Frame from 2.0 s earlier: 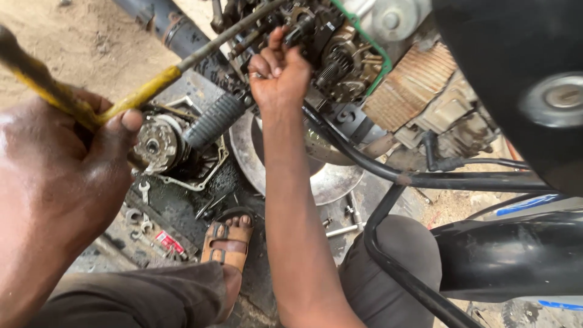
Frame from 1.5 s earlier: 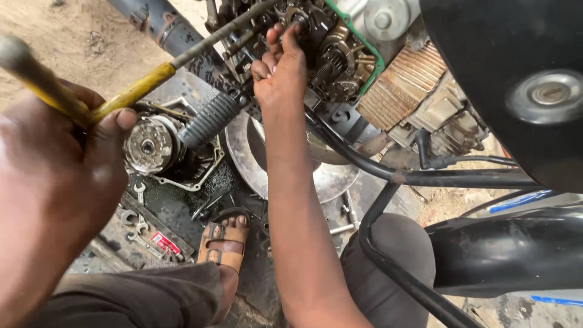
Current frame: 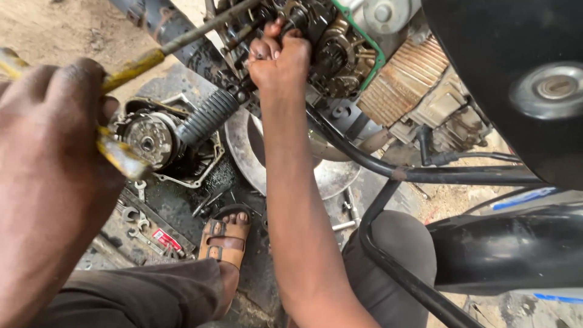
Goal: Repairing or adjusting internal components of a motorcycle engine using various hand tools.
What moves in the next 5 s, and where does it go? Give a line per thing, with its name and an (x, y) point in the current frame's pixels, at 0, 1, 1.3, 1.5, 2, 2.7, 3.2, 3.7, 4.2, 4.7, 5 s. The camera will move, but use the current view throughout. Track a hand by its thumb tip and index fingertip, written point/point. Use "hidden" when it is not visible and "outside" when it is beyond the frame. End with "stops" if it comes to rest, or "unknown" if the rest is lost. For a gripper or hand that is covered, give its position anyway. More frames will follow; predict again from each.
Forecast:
yellow T-handle socket wrench: (151, 59) (143, 68) (154, 82) (154, 76) (145, 75) (149, 68) (148, 77) (159, 82) (161, 83) (154, 77) (150, 76)
small metal bolt: (254, 55) (244, 62) (246, 64) (248, 64) (242, 71) (253, 64) hidden hidden hidden hidden hidden
left hand: (100, 111)/(94, 102) (67, 100)/(80, 100) (84, 102)/(112, 113) (93, 106)/(102, 101) (95, 103)/(88, 82) (104, 104)/(80, 79) (97, 102)/(79, 82) (114, 108)/(123, 96) (140, 122)/(144, 81) (141, 105)/(140, 77) (136, 102)/(134, 76)
right hand: (287, 32)/(280, 29) (285, 26)/(273, 32) (277, 19)/(263, 28) (285, 22)/(275, 24) (284, 24)/(271, 21) (277, 34)/(275, 28) (282, 32)/(272, 28) (284, 31)/(265, 30) (283, 29)/(276, 29) (285, 25)/(271, 25) (285, 24)/(272, 24)

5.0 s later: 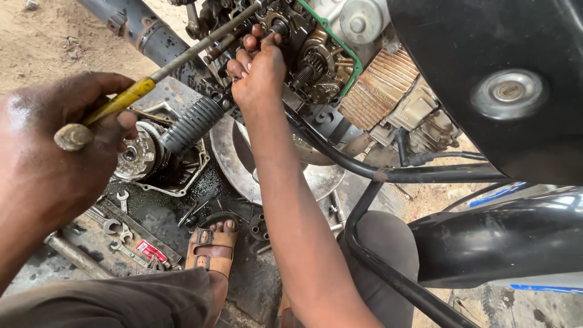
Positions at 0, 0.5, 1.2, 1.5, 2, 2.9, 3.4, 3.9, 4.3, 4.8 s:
yellow T-handle socket wrench: (144, 87) (164, 108) (165, 99) (161, 104) (166, 100) (171, 96) (169, 90) (152, 82) (164, 102) (173, 105)
small metal bolt: hidden hidden (240, 58) (234, 87) (234, 72) (238, 69) hidden hidden hidden hidden
left hand: (131, 112)/(128, 87) (136, 125)/(134, 127) (142, 125)/(154, 132) (146, 126)/(147, 127) (151, 125)/(156, 133) (122, 98)/(173, 136) (120, 101)/(172, 131) (101, 87)/(154, 111) (130, 104)/(160, 115) (167, 119)/(169, 111)
right hand: (276, 33)/(263, 32) (277, 32)/(260, 38) (264, 31)/(269, 40) (274, 37)/(254, 33) (273, 28)/(261, 31) (261, 33)/(270, 36) (275, 32)/(259, 34) (246, 15)/(190, 19) (231, 24)/(200, 39) (243, 30)/(202, 49)

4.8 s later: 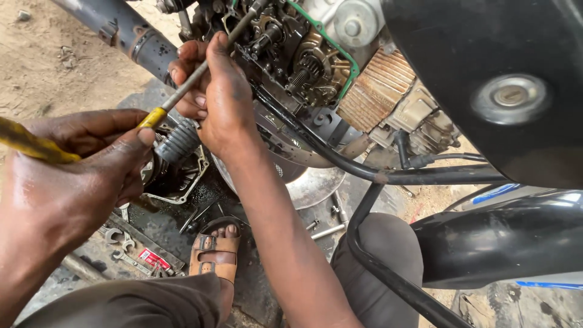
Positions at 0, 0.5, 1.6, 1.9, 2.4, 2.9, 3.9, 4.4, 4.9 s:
yellow T-handle socket wrench: (158, 115) (159, 103) (137, 90) (140, 91) (90, 96) (146, 90) (144, 82) (113, 71) (69, 68)
small metal bolt: hidden hidden (36, 123) (48, 126) (124, 69) hidden hidden (203, 76) (244, 91)
left hand: (152, 131)/(155, 121) (148, 120)/(144, 113) (15, 97)/(58, 110) (9, 96)/(52, 112) (81, 74)/(92, 95) (94, 87)/(125, 89) (107, 80)/(99, 91) (45, 62)/(49, 73) outside/(25, 77)
right hand: (229, 34)/(186, 56) (222, 37)/(179, 62) outside/(1, 113) outside/(11, 106) (97, 42)/(89, 51) (205, 49)/(190, 69) (225, 73)/(195, 91) (220, 83)/(209, 88) (234, 91)/(227, 87)

